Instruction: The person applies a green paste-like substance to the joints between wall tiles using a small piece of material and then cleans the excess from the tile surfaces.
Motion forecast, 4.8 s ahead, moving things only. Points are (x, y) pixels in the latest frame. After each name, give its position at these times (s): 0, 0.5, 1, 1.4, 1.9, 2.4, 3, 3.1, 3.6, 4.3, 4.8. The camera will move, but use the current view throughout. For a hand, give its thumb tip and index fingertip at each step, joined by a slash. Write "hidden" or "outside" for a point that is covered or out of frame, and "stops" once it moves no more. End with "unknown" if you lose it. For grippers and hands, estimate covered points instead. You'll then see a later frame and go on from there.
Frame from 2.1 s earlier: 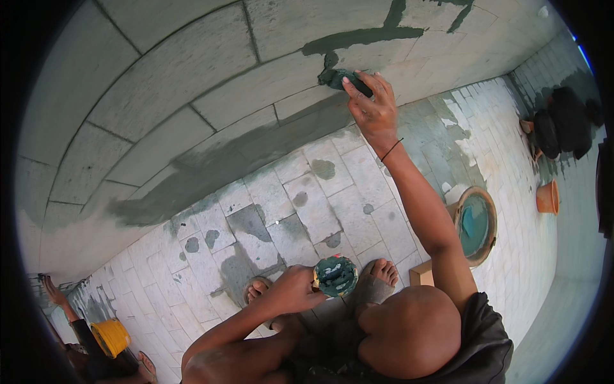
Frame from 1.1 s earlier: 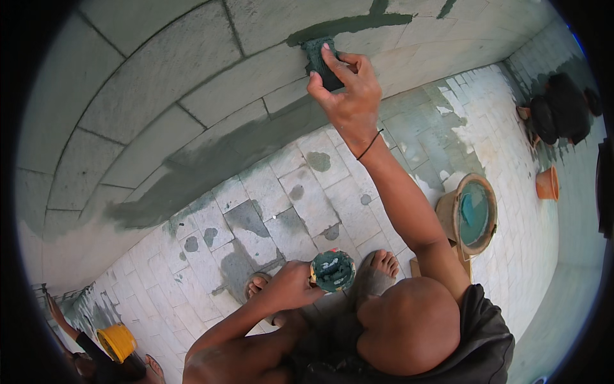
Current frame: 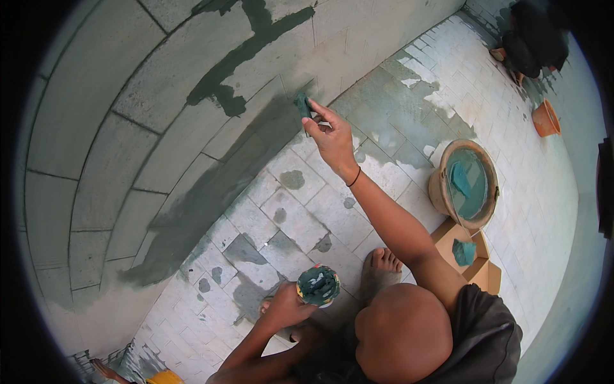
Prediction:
small dark rubber grout spreader: (304, 108) (300, 90) (307, 104) (284, 94) (276, 92) (287, 103) (291, 106) (287, 98) (293, 102) (285, 112) (291, 127)
right hand: (304, 119)/(307, 101) (299, 104)/(303, 81) (304, 111)/(312, 94) (281, 94)/(287, 89) (268, 94)/(279, 91) (284, 104)/(292, 97) (286, 106)/(293, 101) (278, 103)/(290, 96) (286, 108)/(293, 100) (278, 117)/(284, 108) (285, 134)/(290, 118)

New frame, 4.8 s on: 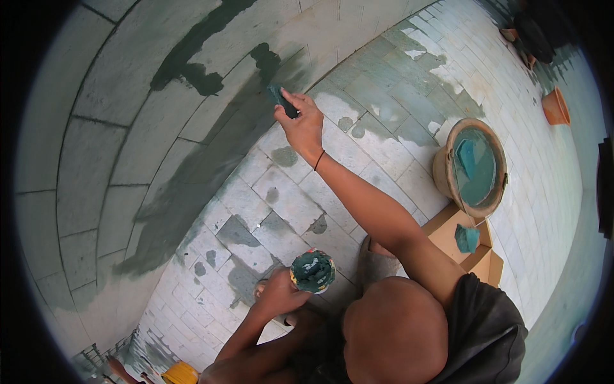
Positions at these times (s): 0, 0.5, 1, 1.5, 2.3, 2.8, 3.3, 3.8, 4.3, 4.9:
small dark rubber grout spreader: (283, 101) (275, 60) (291, 88) (275, 54) (296, 52) (305, 45) (310, 39) (318, 36) (323, 29) (324, 23)
right hand: (275, 109)/(281, 91) (272, 73)/(266, 53) (287, 98)/(281, 82) (273, 68)/(270, 47) (294, 62)/(289, 43) (300, 57)/(298, 37) (304, 50)/(302, 30) (310, 47)/(311, 27) (317, 39)/(317, 19) (317, 34)/(314, 17)

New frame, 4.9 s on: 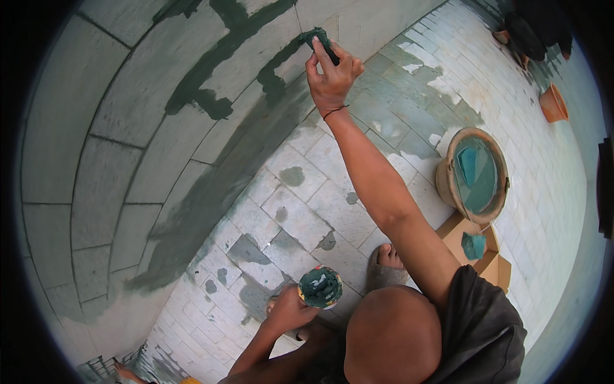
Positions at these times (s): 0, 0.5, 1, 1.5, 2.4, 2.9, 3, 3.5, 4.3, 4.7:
small dark rubber grout spreader: (321, 46) (328, 52) (306, 48) (284, 61) (269, 124) (268, 145) (283, 161) (393, 187) (398, 130) (390, 25)
printed cup of green grout paste: (320, 288) (322, 288) (324, 290) (323, 292) (306, 267) (298, 272) (299, 271) (305, 257) (274, 268) (242, 266)
left hand: (319, 303)/(320, 294) (322, 304)/(322, 296) (323, 305)/(324, 296) (321, 307)/(321, 299) (315, 277)/(315, 267) (308, 283)/(304, 267) (310, 282)/(306, 263) (316, 273)/(313, 260) (287, 278)/(280, 258) (258, 272)/(244, 252)
right hand: (316, 57)/(312, 40) (319, 60)/(321, 42) (302, 52)/(312, 48) (280, 68)/(288, 61) (268, 134)/(262, 109) (268, 156)/(258, 133) (293, 173)/(283, 154) (403, 190)/(391, 171) (408, 135)/(393, 108) (403, 51)/(389, 11)

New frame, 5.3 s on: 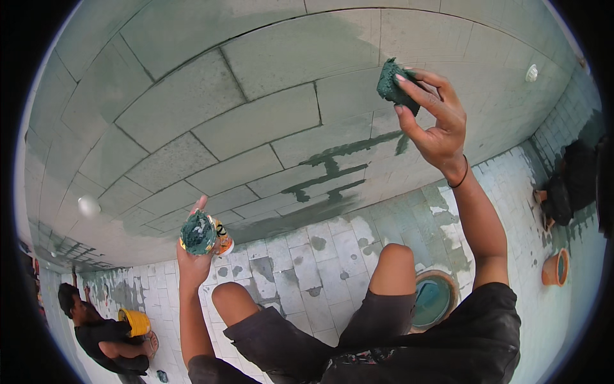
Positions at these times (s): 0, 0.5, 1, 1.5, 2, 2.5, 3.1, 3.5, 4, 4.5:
small dark rubber grout spreader: (398, 88) (433, 180) (432, 220) (438, 239) (442, 254) (434, 259) (406, 221) (401, 186) (353, 101) (335, 97)
printed cup of green grout paste: (203, 234) (248, 189) (249, 184) (263, 168) (262, 167) (273, 208) (315, 270) (321, 273) stops
left hand: (216, 242)/(208, 217) (257, 196)/(250, 175) (255, 198)/(251, 167) (270, 185)/(262, 152) (271, 185)/(261, 156) (287, 217)/(270, 180) (323, 278)/(319, 270) (327, 279)/(323, 268) (329, 279)/(327, 269) (329, 278)/(327, 271)
right hand: (401, 107)/(395, 81) (432, 192)/(434, 175) (433, 229)/(435, 218) (441, 249)/(443, 235) (444, 263)/(447, 250) (435, 268)/(439, 255) (410, 232)/(414, 209) (397, 202)/(408, 175) (359, 116)/(336, 99) (347, 110)/(318, 96)

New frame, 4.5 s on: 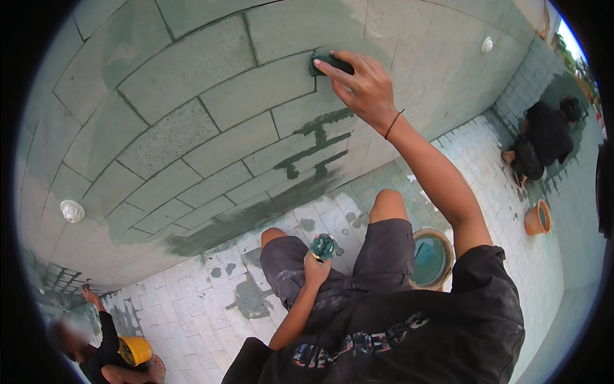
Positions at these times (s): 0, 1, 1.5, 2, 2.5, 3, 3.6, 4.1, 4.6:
small dark rubber grout spreader: (331, 65) (339, 68) (331, 79) (326, 74) (326, 86) (342, 86) (326, 76) (336, 102) (355, 101)
right hand: (340, 77)/(318, 64) (349, 80)/(330, 69) (336, 90)/(317, 81) (333, 84)/(314, 75) (332, 95)/(313, 89) (348, 96)/(331, 86) (318, 83)/(325, 64) (330, 111)/(332, 92) (346, 108)/(352, 92)

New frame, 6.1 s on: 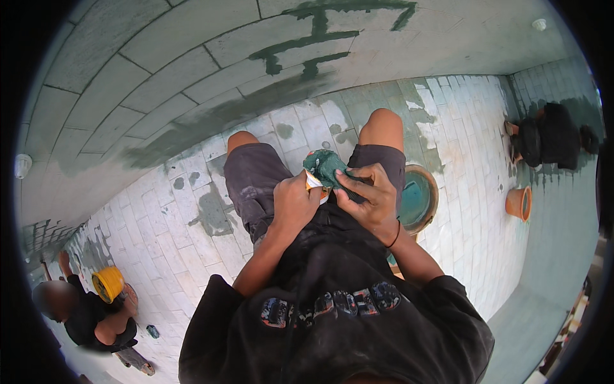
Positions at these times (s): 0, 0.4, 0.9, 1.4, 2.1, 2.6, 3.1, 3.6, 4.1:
small dark rubber grout spreader: (341, 178) (347, 189) (348, 188) (377, 186) (374, 179) (390, 169) (391, 172) (389, 179) (383, 170)
printed cup of green grout paste: (319, 173) (318, 179) (319, 178) (319, 181) (332, 200) (363, 205) (361, 210) (365, 222) (355, 196)
left hand: (315, 182)/(311, 178) (315, 188)/(315, 182) (316, 188)/(317, 184) (328, 185)/(330, 165) (360, 216)/(346, 183) (367, 213)/(369, 185) (360, 206)/(361, 185) (367, 215)/(365, 196) (356, 208)/(353, 203)
right hand: (337, 193)/(338, 172) (338, 199)/(340, 179) (345, 203)/(344, 185) (372, 198)/(375, 180) (387, 182)/(383, 163) (402, 178)/(391, 157) (406, 180)/(385, 166) (400, 184)/(385, 170) (390, 179)/(379, 164)

